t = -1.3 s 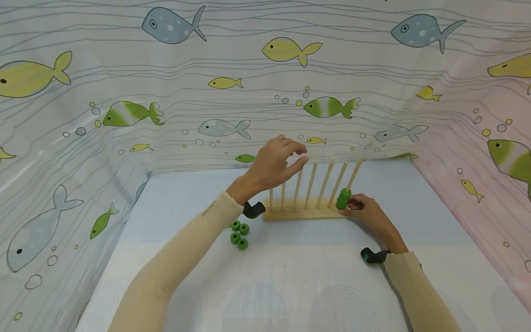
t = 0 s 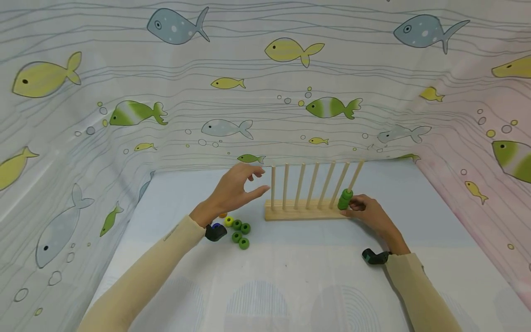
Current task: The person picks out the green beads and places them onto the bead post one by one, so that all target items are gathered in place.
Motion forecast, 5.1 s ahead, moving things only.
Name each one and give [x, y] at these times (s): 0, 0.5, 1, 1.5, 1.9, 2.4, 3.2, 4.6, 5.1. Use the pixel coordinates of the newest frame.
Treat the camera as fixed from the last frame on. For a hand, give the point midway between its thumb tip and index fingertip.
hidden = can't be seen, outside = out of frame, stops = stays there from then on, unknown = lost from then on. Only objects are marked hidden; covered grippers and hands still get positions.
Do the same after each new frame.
green wooden bead: [236, 237] [236, 237] [236, 237] [236, 237] [236, 237] [236, 237] [236, 236] [238, 224] [242, 220]
left hand: [261, 182] [249, 200] [242, 214] [239, 228] [238, 234] [236, 239] [233, 241] [235, 228] [238, 223]

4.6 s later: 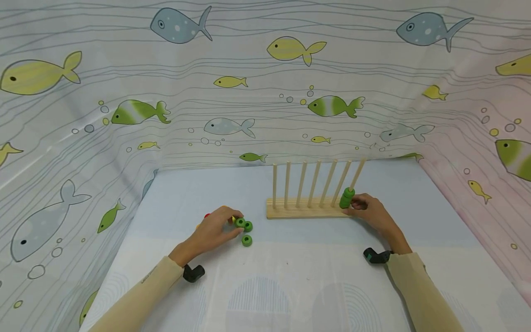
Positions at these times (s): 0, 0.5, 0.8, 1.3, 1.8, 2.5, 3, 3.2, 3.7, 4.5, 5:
green wooden bead: [240, 222] [244, 218] [245, 215] [247, 210] [249, 205] [254, 197] [257, 186] [258, 182] [261, 172] [274, 161] [285, 158]
left hand: [237, 227] [240, 221] [241, 218] [243, 213] [245, 207] [250, 199] [254, 188] [254, 184] [258, 173] [270, 163] [282, 159]

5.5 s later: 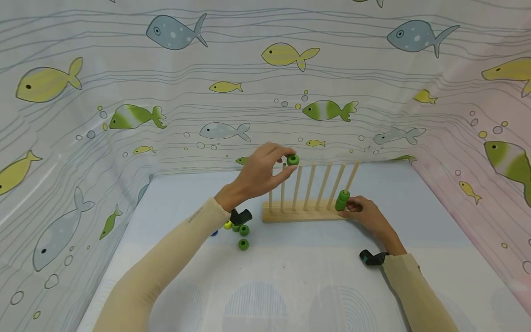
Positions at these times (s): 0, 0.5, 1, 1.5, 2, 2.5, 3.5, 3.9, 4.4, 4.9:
green wooden bead: [293, 160] [306, 160] [319, 159] [335, 159] [348, 160] [354, 159] [359, 159] [346, 189] stops
left hand: [290, 162] [303, 162] [317, 161] [334, 160] [347, 161] [352, 161] [358, 160] [356, 162] [345, 161] [325, 159]

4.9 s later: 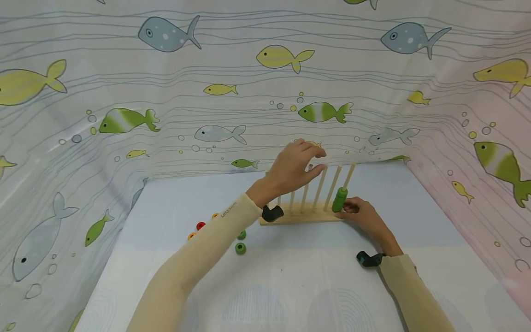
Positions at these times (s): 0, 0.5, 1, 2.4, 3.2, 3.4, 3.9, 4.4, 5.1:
left hand: [321, 162] [300, 165] [287, 170] [266, 183] [252, 211] [248, 216] [233, 227] [227, 232] [228, 233]

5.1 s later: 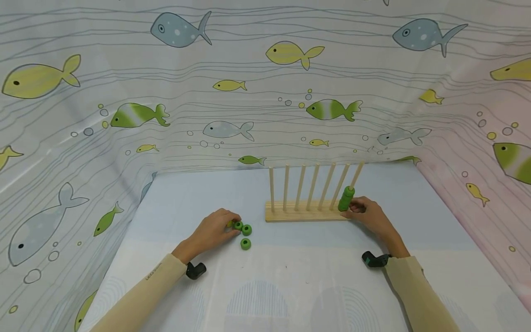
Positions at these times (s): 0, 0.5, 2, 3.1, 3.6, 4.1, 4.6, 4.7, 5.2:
green wooden bead: [238, 225] [237, 223] [242, 211] [246, 192] [248, 185] [253, 176] [256, 169] [257, 168] [262, 161]
left hand: [235, 228] [234, 227] [239, 212] [243, 196] [245, 188] [249, 178] [253, 171] [253, 169] [258, 163]

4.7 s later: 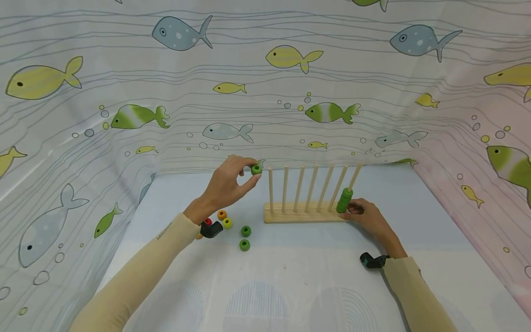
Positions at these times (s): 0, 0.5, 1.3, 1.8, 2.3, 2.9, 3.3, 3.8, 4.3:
green wooden bead: [256, 170] [261, 163] [277, 162] [292, 162] [306, 162] [321, 163] [333, 162] [346, 162] [355, 162]
left hand: [253, 171] [258, 165] [274, 164] [289, 164] [304, 164] [319, 164] [332, 162] [344, 162] [353, 163]

